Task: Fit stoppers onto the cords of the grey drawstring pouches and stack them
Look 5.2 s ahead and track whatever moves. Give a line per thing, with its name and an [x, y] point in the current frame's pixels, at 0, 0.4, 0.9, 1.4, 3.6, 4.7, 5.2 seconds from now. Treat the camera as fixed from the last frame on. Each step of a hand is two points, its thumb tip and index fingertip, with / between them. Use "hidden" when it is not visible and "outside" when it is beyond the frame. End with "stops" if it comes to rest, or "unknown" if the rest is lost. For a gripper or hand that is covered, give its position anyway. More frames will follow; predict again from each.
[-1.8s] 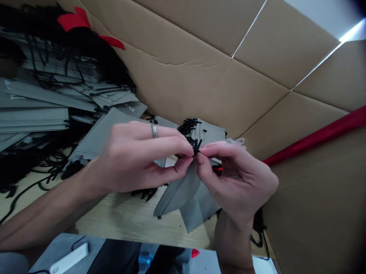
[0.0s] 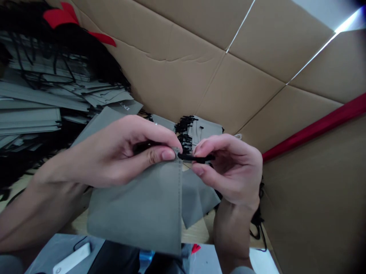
large grey INTEX drawstring pouch: [140, 202] [140, 192] [132, 212] [127, 223] [122, 211] [115, 216] hidden
small grey INTEX drawstring pouch: [197, 198] [197, 198] [197, 198] [197, 198] [192, 197] [186, 188] [161, 206]
left hand: [177, 155]/[177, 170] [181, 156]/[187, 160] [181, 168]/[167, 186] [183, 165]/[164, 185] [177, 141]/[177, 148] [178, 154]/[180, 165] unknown
right hand: [179, 177]/[194, 158] [179, 169]/[187, 150] [173, 188]/[190, 172] [183, 197]/[194, 158] [187, 165]/[190, 164] [188, 172]/[195, 173] [183, 179]/[186, 175]

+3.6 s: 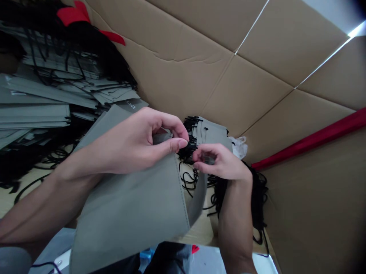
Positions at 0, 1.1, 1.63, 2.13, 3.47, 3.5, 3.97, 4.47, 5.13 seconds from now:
large grey INTEX drawstring pouch: [132, 209] [125, 214] hidden hidden [95, 240] [95, 240] [93, 240] [91, 256] [153, 192]
small grey INTEX drawstring pouch: [197, 198] [194, 189] [168, 206] [164, 209] [150, 205] [150, 205] [148, 204] [188, 191] [196, 197]
left hand: [186, 141]/[185, 148] [187, 155]/[188, 165] unknown
right hand: [193, 166]/[195, 165] [195, 173]/[203, 174] [189, 180]/[192, 176] [168, 171]/[158, 179] [159, 171]/[145, 170] [159, 171]/[145, 170] [154, 168]/[142, 175] [202, 168]/[194, 176] [183, 159]/[184, 156]

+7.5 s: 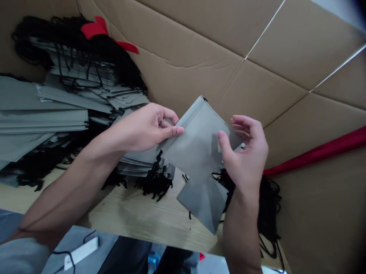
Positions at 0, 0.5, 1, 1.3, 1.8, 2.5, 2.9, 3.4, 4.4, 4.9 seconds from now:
large grey INTEX drawstring pouch: [197, 141] [187, 121] [195, 184] [190, 193] [182, 189] [191, 182] [189, 186] [193, 195] [197, 197] [183, 183]
left hand: [192, 136]/[177, 137] [198, 121]/[174, 129] [216, 164]/[221, 153] [216, 157]/[218, 147] [210, 152]/[214, 151] [204, 160]/[209, 169] [195, 161]/[193, 172] [198, 164]/[198, 168] [204, 163]/[202, 167] [204, 156]/[192, 172]
right hand: [219, 133]/[229, 121] [182, 160]/[174, 155] [216, 154]/[215, 159] [210, 156]/[216, 168] [215, 153]/[215, 154] [211, 161]/[209, 162] [209, 162]/[203, 168] [210, 166]/[210, 166] [216, 163]/[216, 164] [208, 170]/[221, 150]

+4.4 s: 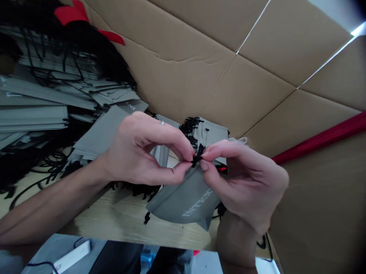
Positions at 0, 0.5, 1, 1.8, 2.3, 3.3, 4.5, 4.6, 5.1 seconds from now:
large grey INTEX drawstring pouch: [183, 198] [170, 183] [163, 216] [164, 170] [157, 182] [156, 186] [152, 197] [144, 215] [158, 189]
left hand: [191, 161]/[189, 166] [192, 153]/[180, 170] [187, 173]/[177, 176] [182, 147]/[171, 162] [180, 144]/[171, 161] [180, 146]/[160, 162] [182, 155]/[157, 171] [178, 167]/[164, 184] [186, 156]/[167, 169]
right hand: [205, 161]/[203, 162] [196, 169]/[208, 147] [191, 188]/[203, 171] [201, 158]/[209, 149] [186, 163]/[189, 150] [189, 172]/[203, 145] [190, 162]/[200, 158] [190, 172]/[201, 165] [192, 157]/[203, 140]

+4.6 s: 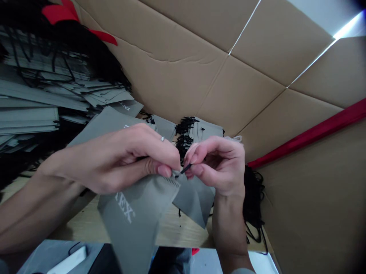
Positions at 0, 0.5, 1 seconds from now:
large grey INTEX drawstring pouch: [137, 213] [152, 188] [138, 190]
left hand: [172, 165]/[158, 182] [180, 155]/[162, 169] [178, 150]/[157, 162]
right hand: [183, 170]/[194, 163] [186, 156]/[196, 139] [194, 143]/[198, 135]

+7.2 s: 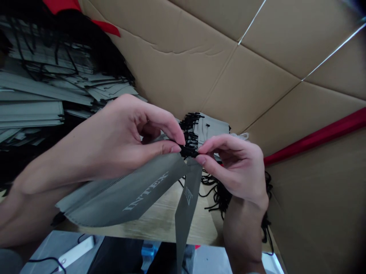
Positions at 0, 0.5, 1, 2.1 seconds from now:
large grey INTEX drawstring pouch: [123, 194] [133, 185] [181, 136] [149, 72]
small grey INTEX drawstring pouch: [188, 202] [193, 190] [183, 207] [183, 207]
left hand: [180, 142]/[181, 149] [181, 139]/[183, 143] [160, 133]/[158, 134] [101, 44]/[99, 39]
right hand: [195, 155]/[199, 156] [206, 144]/[205, 142] [205, 130]/[206, 134] [180, 118]/[188, 118]

